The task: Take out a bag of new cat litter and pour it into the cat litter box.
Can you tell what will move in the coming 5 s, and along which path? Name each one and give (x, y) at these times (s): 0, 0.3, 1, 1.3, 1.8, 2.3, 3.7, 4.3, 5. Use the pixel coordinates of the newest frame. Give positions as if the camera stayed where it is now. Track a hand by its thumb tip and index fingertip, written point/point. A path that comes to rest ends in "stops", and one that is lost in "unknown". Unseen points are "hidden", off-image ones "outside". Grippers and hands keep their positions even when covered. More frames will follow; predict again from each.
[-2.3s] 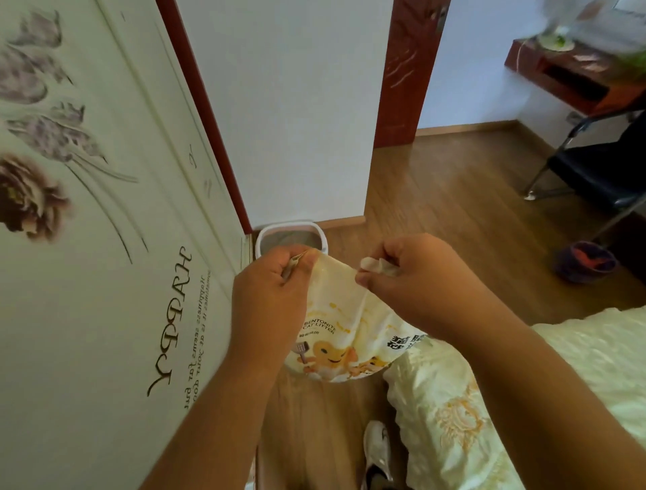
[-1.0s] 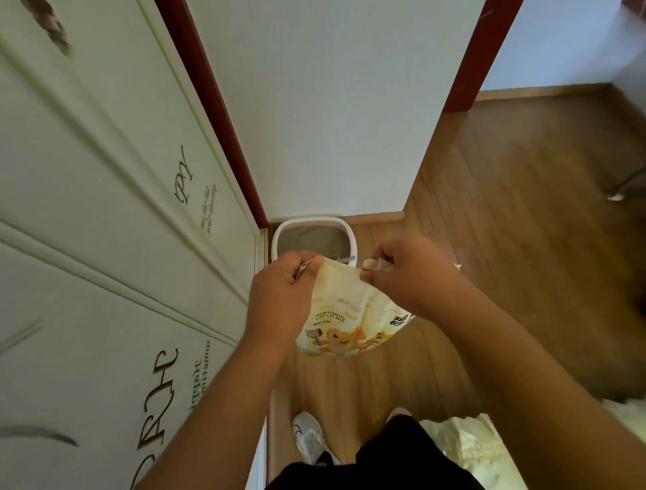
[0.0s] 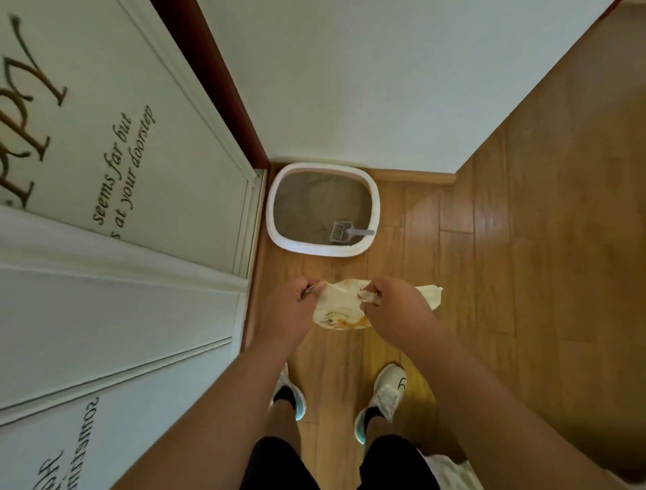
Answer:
yellow and white cat litter bag: (345, 305) (334, 288) (332, 283) (333, 276) (334, 265) (333, 266) (341, 273) (338, 266) (342, 273)
left hand: (320, 282)/(324, 285) (319, 274)/(321, 277) (318, 266)/(321, 265) (321, 252)/(323, 253) (319, 229)/(322, 230) (310, 234)/(316, 231) (358, 255)/(358, 233) (357, 248)/(357, 243) (356, 241)/(351, 244)
right hand: (366, 299)/(366, 292) (352, 289)/(351, 284) (343, 275)/(343, 274) (344, 263)/(346, 252) (344, 235)/(342, 227) (345, 236)/(336, 226) (365, 240)/(359, 231) (359, 240)/(353, 230) (361, 252)/(353, 237)

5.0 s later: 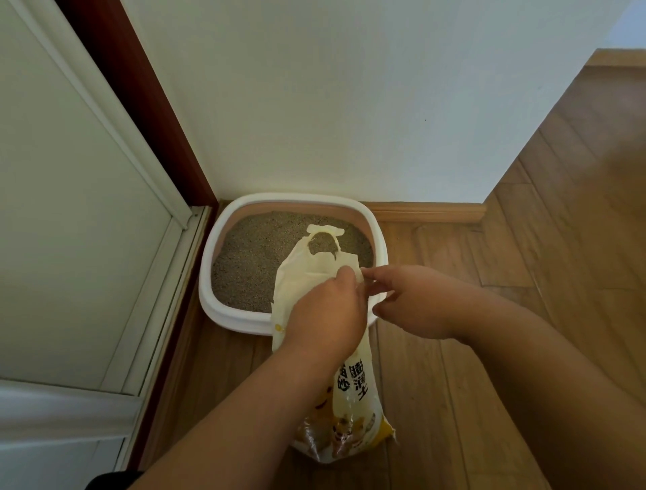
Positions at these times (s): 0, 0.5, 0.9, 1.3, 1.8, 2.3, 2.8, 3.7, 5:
yellow and white cat litter bag: (338, 364) (292, 361) (291, 339) (293, 294) (283, 244) (295, 226) (344, 204) (348, 254) (358, 280)
left hand: (362, 282)/(353, 292) (385, 278)/(367, 301) (347, 207)/(327, 256) (329, 148)/(303, 202) (316, 66)/(283, 129) (317, 26)/(283, 92) (335, 18)/(311, 84) (299, 123)/(296, 159) (277, 183)/(286, 199)
right hand: (378, 305)/(356, 274) (362, 339)/(350, 304) (349, 339)/(332, 300) (343, 358)/(333, 302) (361, 357)/(362, 295) (356, 334)/(368, 293) (424, 278)/(432, 260) (450, 288)/(450, 288) (449, 282)/(456, 284)

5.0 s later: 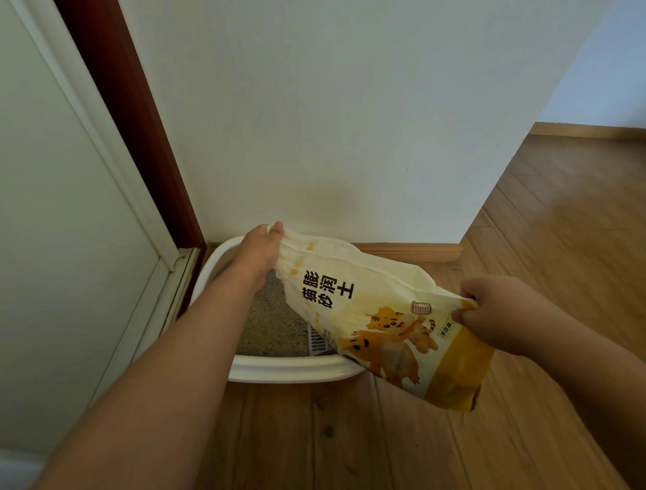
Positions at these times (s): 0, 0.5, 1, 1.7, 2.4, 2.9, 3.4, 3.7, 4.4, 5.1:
yellow and white cat litter bag: (363, 313) (363, 316) (366, 317) (372, 325) (368, 321) (375, 329) (381, 334) (382, 336) (382, 341) (406, 332)
left hand: (279, 221)/(285, 236) (275, 228)/(271, 238) (282, 224)/(278, 235) (289, 235)/(283, 239) (289, 224)/(282, 233) (331, 218)/(333, 236) (354, 225)/(348, 247) (374, 231)/(363, 241) (284, 286)/(305, 265) (329, 276)/(329, 274)
right hand: (453, 310)/(460, 311) (450, 306)/(456, 306) (454, 312)/(462, 311) (450, 313)/(457, 311) (454, 317)/(462, 315) (473, 355)/(467, 347) (438, 355)/(441, 337) (369, 298)/(385, 254) (394, 284)/(386, 282) (460, 281)/(442, 275)

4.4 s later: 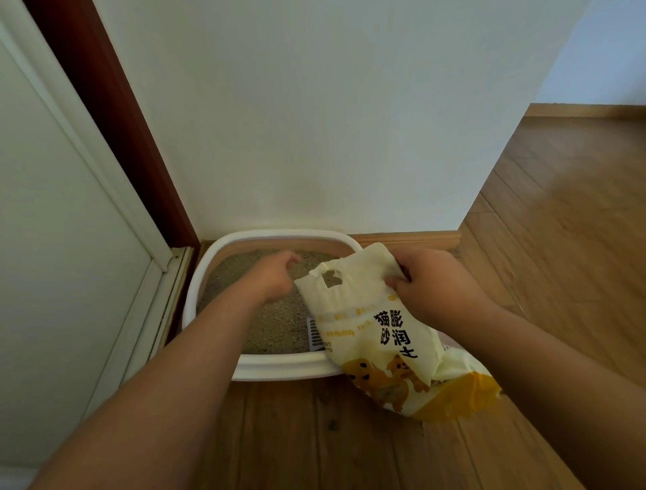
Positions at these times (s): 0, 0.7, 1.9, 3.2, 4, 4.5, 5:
yellow and white cat litter bag: (382, 333) (407, 323) (459, 300) (464, 301) (460, 298) (451, 297) (447, 286)
left hand: (280, 282)/(301, 259) (325, 269)/(325, 267) (401, 230)/(390, 233) (452, 304)/(421, 245) (412, 269)/(406, 265) (407, 265)/(408, 267) (409, 252)/(416, 257)
right hand: (392, 275)/(383, 273) (460, 269)/(441, 263) (551, 253)/(531, 252) (508, 260)/(501, 256) (534, 247)/(531, 247) (507, 277)/(500, 270) (503, 263)/(498, 266)

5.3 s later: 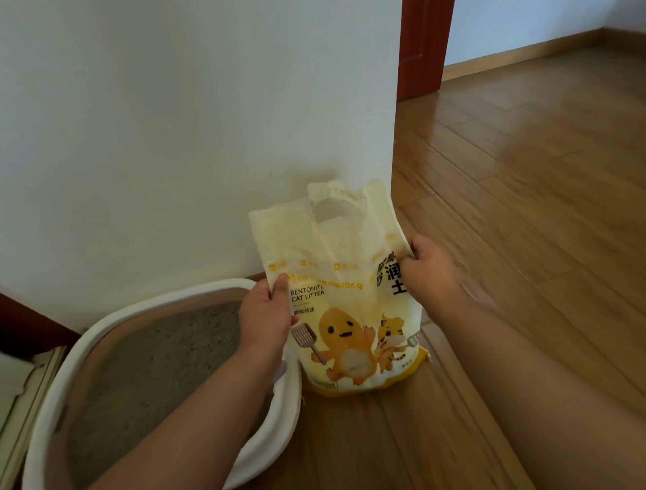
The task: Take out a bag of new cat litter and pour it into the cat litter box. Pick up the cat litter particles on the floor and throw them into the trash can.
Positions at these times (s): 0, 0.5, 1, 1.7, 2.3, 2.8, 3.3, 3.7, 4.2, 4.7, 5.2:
yellow and white cat litter bag: (341, 293) (318, 241) (319, 244) (319, 240) (313, 243) stops
left hand: (279, 274)/(291, 281) (259, 231)/(267, 238) (270, 254)/(263, 247) (272, 274)/(257, 248) (149, 405)/(157, 378) outside/(121, 474) outside outside outside/(174, 454) (140, 441)/(158, 416) (121, 469)/(150, 441)
right hand: (405, 255)/(398, 255) (373, 212)/(369, 209) (373, 230)/(364, 218) (346, 237)/(358, 210) (270, 280)/(282, 261) (180, 420)/(182, 414) outside outside outside outside outside

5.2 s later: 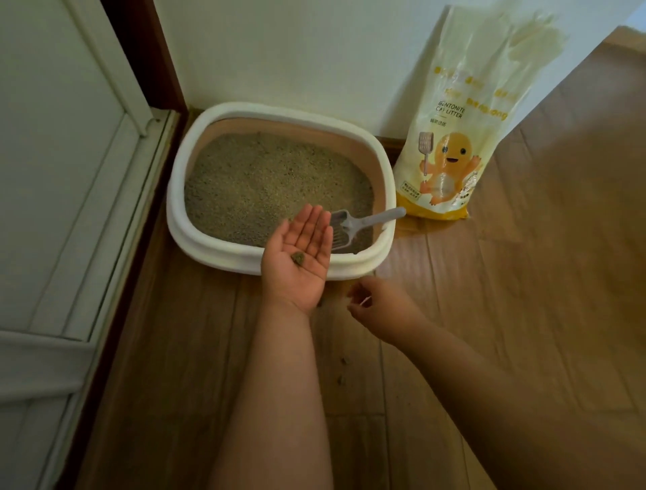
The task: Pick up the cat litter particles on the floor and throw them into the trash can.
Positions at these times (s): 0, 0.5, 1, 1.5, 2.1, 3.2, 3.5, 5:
larger gray litter clump: (298, 259) (305, 274) (308, 273) (325, 270) (298, 259) (297, 261) (309, 263) (280, 266)
small gray litter fragment: (343, 361) (354, 323) (366, 282) (342, 275) (310, 273) (307, 274) (319, 275) (287, 275)
tiny gray litter particle: (341, 380) (341, 380) (341, 380) (341, 380) (341, 380) (359, 319) (358, 220) (274, 270)
left hand: (294, 221)/(318, 212) (304, 238)/(327, 233) (308, 238)/(330, 231) (323, 231)/(349, 221) (295, 219)/(317, 205) (294, 224)/(316, 211) (304, 226)/(330, 216) (262, 230)/(286, 213)
right hand: (350, 304)/(348, 295) (345, 359)/(345, 350) (360, 280)/(363, 277) (338, 268)/(326, 256) (345, 350)/(344, 336) (355, 318)/(354, 313) (359, 220)/(361, 214) (342, 288)/(331, 284)

